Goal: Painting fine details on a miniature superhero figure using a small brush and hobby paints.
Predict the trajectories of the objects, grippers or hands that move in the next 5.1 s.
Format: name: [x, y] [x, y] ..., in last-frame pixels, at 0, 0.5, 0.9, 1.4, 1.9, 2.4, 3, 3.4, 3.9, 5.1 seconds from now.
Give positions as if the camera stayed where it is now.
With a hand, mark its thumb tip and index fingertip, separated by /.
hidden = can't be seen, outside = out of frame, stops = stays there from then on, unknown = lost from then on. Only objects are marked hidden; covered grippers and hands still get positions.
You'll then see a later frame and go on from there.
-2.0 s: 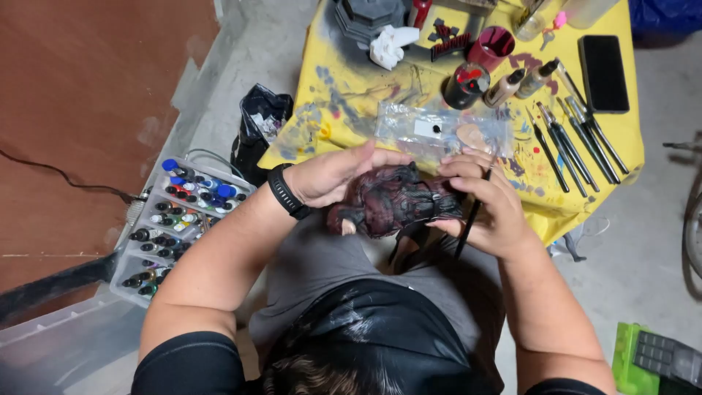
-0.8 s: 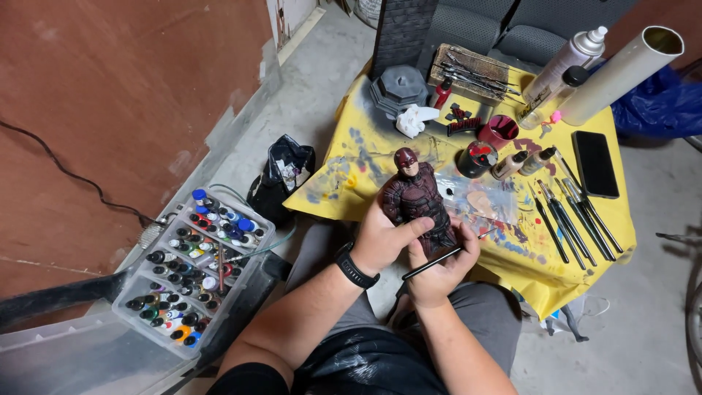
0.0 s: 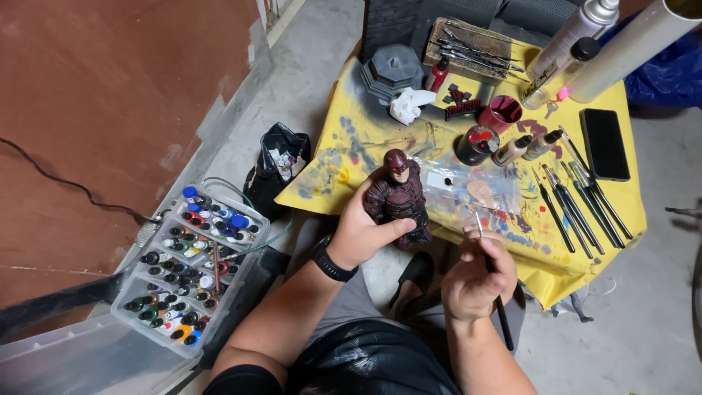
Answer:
dark red superhero figure: [400, 201] [393, 208] [384, 224] [387, 229] [391, 234] [391, 238] [408, 239] stops
black-handled fine paintbrush: [494, 283] [506, 259] [526, 250] [518, 220] [495, 202] [506, 205] [503, 269] [487, 279] [484, 288] [487, 293]
clear plastic bag paint palette: [461, 185] [461, 185] [461, 185] [461, 185] [461, 185] [449, 180] [442, 184] stops
left hand: [415, 223]/[394, 166] [408, 228]/[387, 173] [399, 246]/[379, 195] [402, 251]/[386, 199] [390, 249]/[390, 217] [394, 253]/[390, 214] [415, 267]/[405, 211] [421, 270]/[410, 206] stops
right hand: [503, 281]/[481, 242] [488, 235]/[502, 235] [505, 232]/[515, 228] [493, 202]/[494, 206] [468, 186]/[471, 187] [480, 188]/[480, 189] [482, 258]/[488, 254] [460, 259]/[469, 255] [455, 262]/[461, 259] [448, 261]/[453, 261]

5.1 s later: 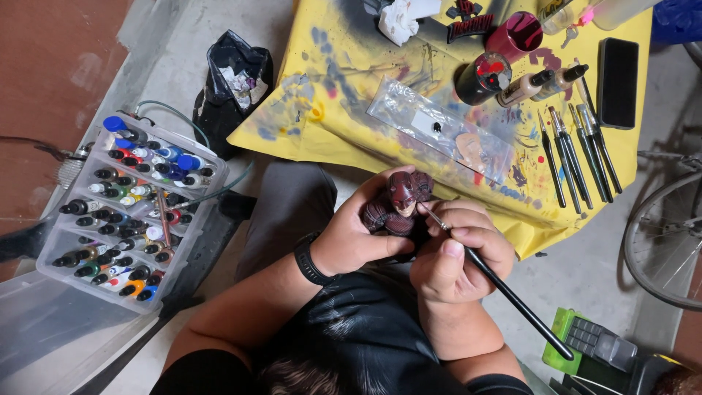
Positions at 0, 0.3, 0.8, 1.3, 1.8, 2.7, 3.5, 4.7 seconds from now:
black-handled fine paintbrush: [497, 282] [493, 289] [488, 295] [488, 294] [489, 292] [487, 292] stops
right hand: [453, 242]/[456, 238] [447, 249]/[451, 244] [441, 254]/[447, 249] [445, 253]/[448, 248] [443, 252]/[448, 246] [439, 250]/[447, 245] stops

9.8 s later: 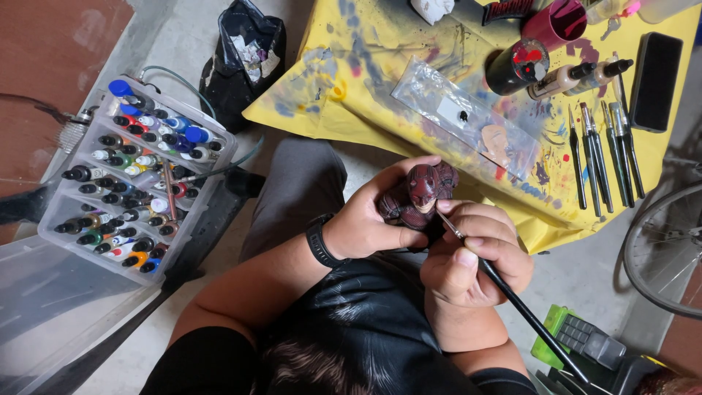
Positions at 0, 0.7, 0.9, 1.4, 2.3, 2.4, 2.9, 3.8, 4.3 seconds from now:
dark red superhero figure: [418, 195] [376, 168] [327, 146] [219, 108] outside outside outside [379, 94] [385, 128]
black-handled fine paintbrush: [512, 295] [547, 266] [520, 255] [443, 226] [429, 211] stops
left hand: [428, 241]/[431, 154] [387, 193]/[372, 124] [345, 166]/[328, 107] [247, 115]/[192, 55] outside outside outside [377, 112]/[377, 46] [393, 150]/[391, 83]
right hand: [465, 253]/[470, 246] [507, 229]/[512, 226] [482, 222]/[481, 221] [419, 207]/[416, 206] [407, 198]/[405, 197] stops

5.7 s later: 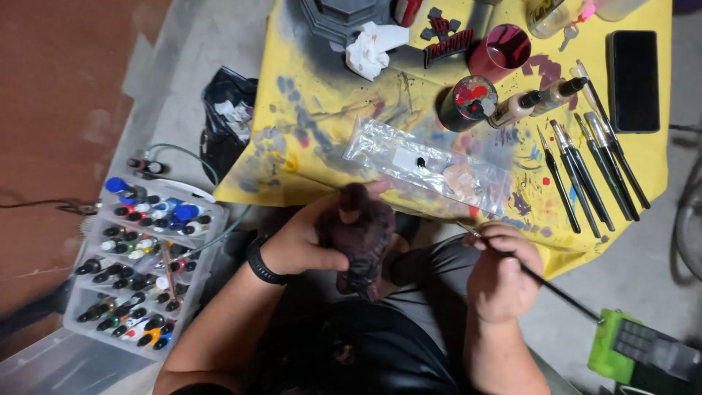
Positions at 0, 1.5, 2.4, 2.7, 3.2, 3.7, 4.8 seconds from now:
dark red superhero figure: [358, 238] [390, 237] [419, 275] stops
black-handled fine paintbrush: [531, 273] [553, 221] [552, 357] [553, 368] [551, 363] [547, 360] [547, 357]
left hand: [351, 272]/[377, 200] [376, 259]/[412, 200] [414, 301]/[440, 236] stops
right hand: [512, 259]/[492, 247] [519, 214]/[532, 205] [499, 322]/[503, 309] [497, 324]/[500, 314] [495, 323]/[493, 307] [490, 318]/[488, 300] [492, 316]/[490, 301]

